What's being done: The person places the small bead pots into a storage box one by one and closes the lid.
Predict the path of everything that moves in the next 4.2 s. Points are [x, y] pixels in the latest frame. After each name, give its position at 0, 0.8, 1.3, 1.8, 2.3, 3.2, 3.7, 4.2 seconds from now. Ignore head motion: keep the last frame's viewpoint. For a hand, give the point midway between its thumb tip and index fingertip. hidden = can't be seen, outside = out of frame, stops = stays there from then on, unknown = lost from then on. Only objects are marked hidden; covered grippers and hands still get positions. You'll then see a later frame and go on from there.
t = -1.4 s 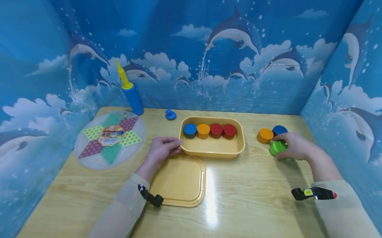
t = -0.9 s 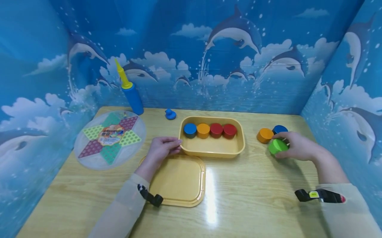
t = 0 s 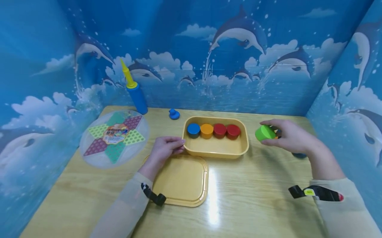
green bead pot: [264, 134] [217, 134] [199, 142] [192, 142] stops
right hand: [259, 132] [213, 135] [194, 143] [188, 142] [200, 139] [263, 127] [265, 135] [264, 133]

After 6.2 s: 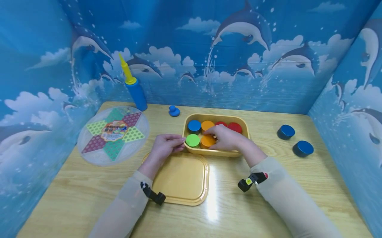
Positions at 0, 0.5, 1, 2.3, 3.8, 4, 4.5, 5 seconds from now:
blue bead pot: [286, 132] [286, 132] [286, 132] [287, 131] [250, 126] [240, 130] [225, 137] [223, 142]
right hand: [205, 142] [209, 140] [226, 133] [281, 128] [244, 126] [235, 130] [221, 139] [219, 143]

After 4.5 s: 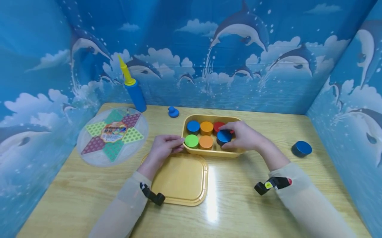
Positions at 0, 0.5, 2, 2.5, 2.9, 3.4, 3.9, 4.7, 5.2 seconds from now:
blue bead pot: [301, 149] [301, 149] [301, 149] [301, 149] [301, 149] [305, 147] [304, 148] [293, 138] [272, 132]
right hand: [220, 139] [218, 143] [245, 134] [278, 133] [294, 137] [297, 145] [297, 145] [285, 136] [263, 133]

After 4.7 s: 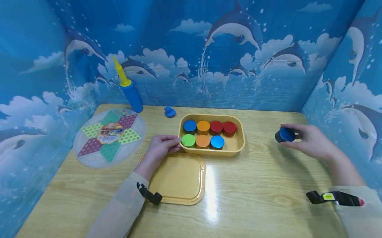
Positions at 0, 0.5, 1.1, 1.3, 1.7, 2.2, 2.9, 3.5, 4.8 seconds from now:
blue bead pot: [285, 136] [263, 130] [240, 132] [235, 135] [231, 137] [231, 140] stops
right hand: [280, 134] [258, 131] [236, 133] [231, 136] [227, 140] [225, 143] [226, 143] [225, 143] [243, 131]

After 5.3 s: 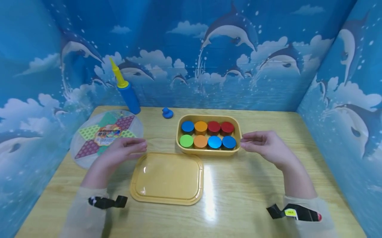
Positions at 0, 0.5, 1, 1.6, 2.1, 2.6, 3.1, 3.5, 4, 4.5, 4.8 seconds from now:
yellow storage box lid: [167, 178] [167, 178] [167, 178] [169, 179] [166, 179] [171, 167] [196, 138] [210, 120] [212, 114] [212, 118] [211, 119]
left hand: [145, 143] [132, 156] [131, 160] [137, 165] [132, 165] [133, 152] [156, 126] [167, 110] [173, 119] [176, 112] [179, 116]
right hand: [241, 141] [224, 161] [211, 168] [202, 172] [201, 171] [210, 160] [233, 130] [249, 108] [249, 115] [248, 111] [242, 118]

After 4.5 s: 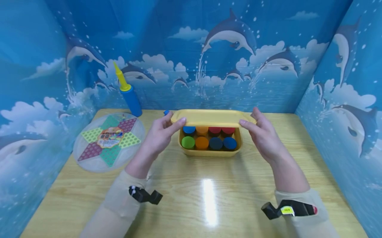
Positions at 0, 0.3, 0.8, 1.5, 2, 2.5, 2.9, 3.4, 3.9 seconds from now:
yellow storage box lid: [213, 118] [212, 120] [213, 122] [212, 120] [212, 121] [211, 127] [210, 131] [210, 134] hidden
left hand: [178, 114] [181, 117] [183, 123] [183, 123] [184, 124] [185, 129] [185, 134] [185, 137] unknown
right hand: [248, 112] [242, 119] [241, 125] [239, 124] [237, 124] [234, 131] [232, 136] [232, 138] unknown

